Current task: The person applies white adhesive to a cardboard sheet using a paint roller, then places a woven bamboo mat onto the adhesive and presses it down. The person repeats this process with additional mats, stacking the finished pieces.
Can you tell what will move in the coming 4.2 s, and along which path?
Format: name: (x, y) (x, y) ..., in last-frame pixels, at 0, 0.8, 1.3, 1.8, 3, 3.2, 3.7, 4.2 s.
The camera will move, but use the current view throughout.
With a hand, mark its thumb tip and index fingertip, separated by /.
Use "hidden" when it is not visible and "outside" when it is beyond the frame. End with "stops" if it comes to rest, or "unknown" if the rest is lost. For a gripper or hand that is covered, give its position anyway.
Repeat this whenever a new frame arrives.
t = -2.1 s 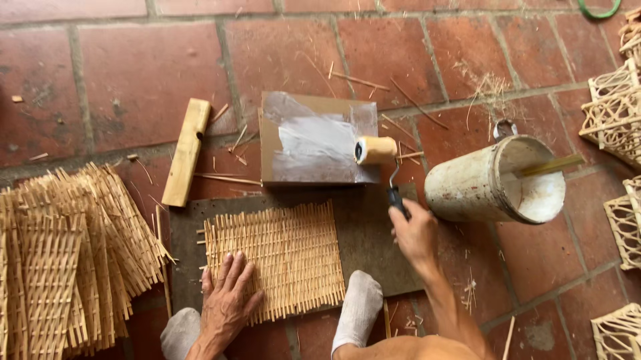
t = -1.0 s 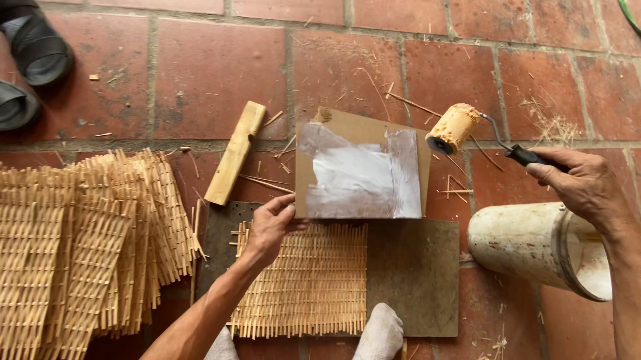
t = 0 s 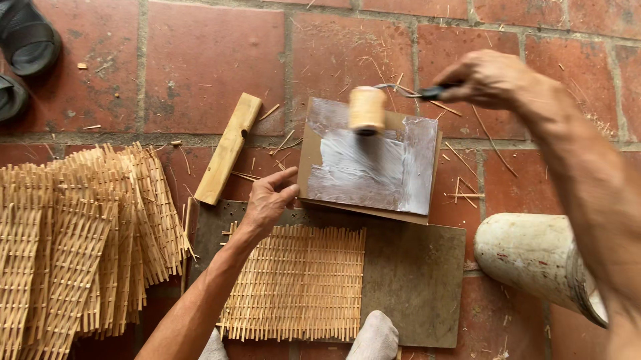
paint roller: (368, 109) (456, 162) (314, 168) (451, 161) (332, 114) (324, 111) (410, 119) (375, 107)
left hand: (298, 188)/(298, 169) (291, 188)/(297, 175) (298, 191)/(299, 182) stops
right hand: (440, 102)/(438, 92) (559, 187)/(551, 175) (391, 164)/(384, 151) (533, 178)/(528, 162) (405, 113)/(405, 106) (399, 106)/(397, 94) (488, 127)/(486, 119) (447, 111)/(444, 105)

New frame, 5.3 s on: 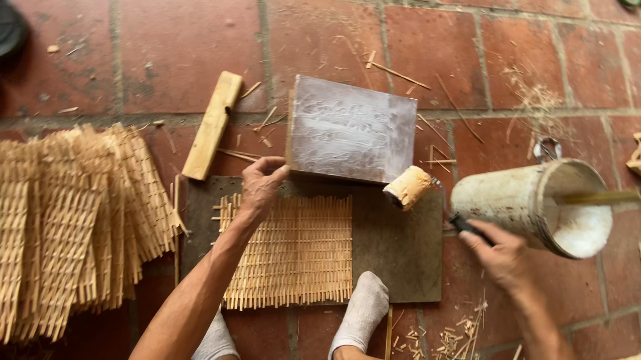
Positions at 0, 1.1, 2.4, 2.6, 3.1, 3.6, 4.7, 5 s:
paint roller: (410, 187) (306, 79) (363, 87) (361, 137) (411, 109) (402, 194) (320, 103) (334, 186)
left hand: (287, 167)/(286, 161) (276, 272)/(282, 267) (250, 268)/(256, 263) (249, 269)/(255, 265) (244, 271)/(249, 267) (244, 272)/(250, 267) (252, 264)/(260, 259) (255, 268)/(263, 265)
right hand: (466, 237)/(467, 223) (319, 143)/(321, 139) (373, 150)/(370, 149) (365, 198)/(363, 196) (396, 169)/(392, 169) (392, 261)/(394, 249) (331, 167)/(331, 166) (361, 259)/(364, 243)

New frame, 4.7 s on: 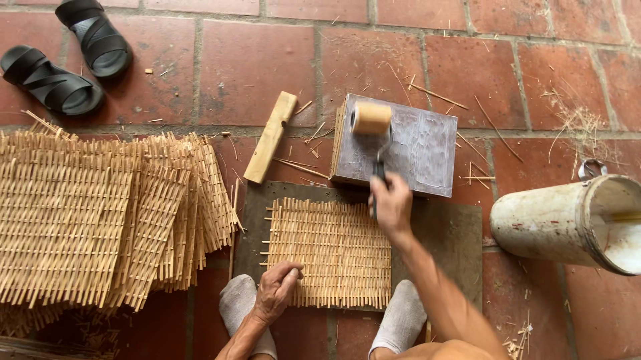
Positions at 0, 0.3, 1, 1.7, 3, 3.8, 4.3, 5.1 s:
paint roller: (372, 119) (385, 193) (486, 203) (606, 249) (605, 263) stops
woven bamboo mat: (330, 253) (330, 253) (330, 253) (330, 253) (338, 249) (374, 156) stops
left hand: (294, 269)/(301, 266) (297, 274)/(303, 272) (286, 279)/(293, 275) (248, 251)/(251, 245) (211, 223)/(215, 215) (302, 152)/(298, 140) (312, 153)/(305, 142) (320, 153)/(309, 138)
right hand: (373, 180)/(372, 179) (402, 270)/(404, 255) (568, 236)/(566, 224) (584, 326)/(605, 319) (451, 271)/(443, 256) (436, 183)/(436, 174) (434, 181)/(433, 178) (436, 179)/(438, 176)

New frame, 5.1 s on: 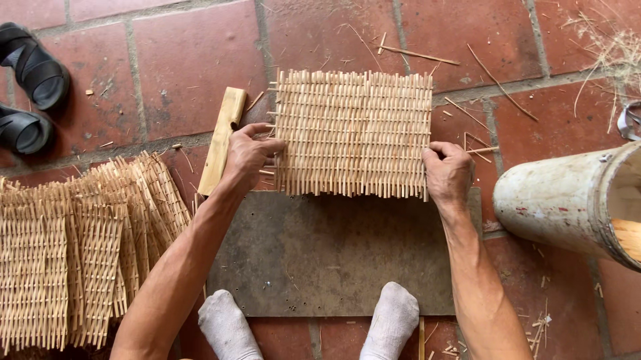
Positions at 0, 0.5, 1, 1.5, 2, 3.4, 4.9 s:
woven bamboo mat: (353, 134) (349, 155) (343, 184) (346, 183) (350, 196) (345, 211) (32, 161)
left hand: (282, 143)/(271, 126) (278, 164)/(272, 149) (270, 181)/(268, 179) (273, 185)/(274, 182) (267, 213)/(272, 202) (251, 223)/(256, 218) outside
right hand: (427, 149)/(431, 145) (424, 174)/(427, 169) (421, 197)/(422, 192) (420, 197)/(422, 193) (428, 216)/(436, 209) (453, 229)/(454, 225) (273, 56)/(272, 58)

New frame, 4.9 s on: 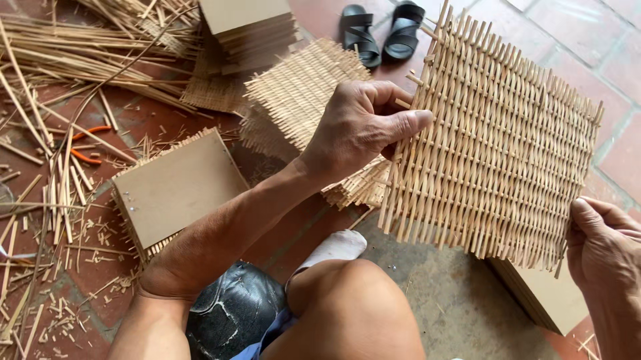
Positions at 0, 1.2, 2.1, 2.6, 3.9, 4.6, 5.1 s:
woven bamboo mat: (493, 145) (300, 103) (164, 175) (82, 115) (168, 203) (176, 210) (179, 197)
left hand: (426, 114)/(422, 119) (194, 153)/(183, 137) (103, 205)/(92, 201) outside (107, 236)/(98, 227) (118, 239)/(109, 233) (126, 221)/(115, 216)
right hand: (583, 208)/(579, 207) (420, 92)/(417, 88) (223, 147)/(225, 149) (168, 51)/(176, 61) (230, 183)/(232, 181) (232, 192)/(237, 192) (238, 175)/(238, 176)

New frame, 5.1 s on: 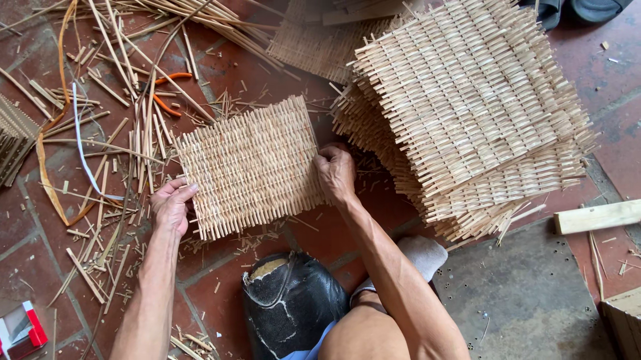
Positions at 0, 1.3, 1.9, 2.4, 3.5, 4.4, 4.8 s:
woven bamboo mat: (251, 167) (253, 166) (256, 165) (259, 163) (257, 160) (258, 154) (249, 160)
left hand: (199, 182)/(190, 174) (202, 184)/(194, 178) (205, 183)/(196, 177) (205, 181)/(200, 172) (282, 174)/(268, 150) (281, 168)/(267, 149) (267, 171)/(255, 159)
right hand: (317, 155)/(316, 154) (321, 150)/(316, 154) (322, 146)/(319, 149) (318, 149)/(319, 148) (315, 138)/(317, 131) outside unknown

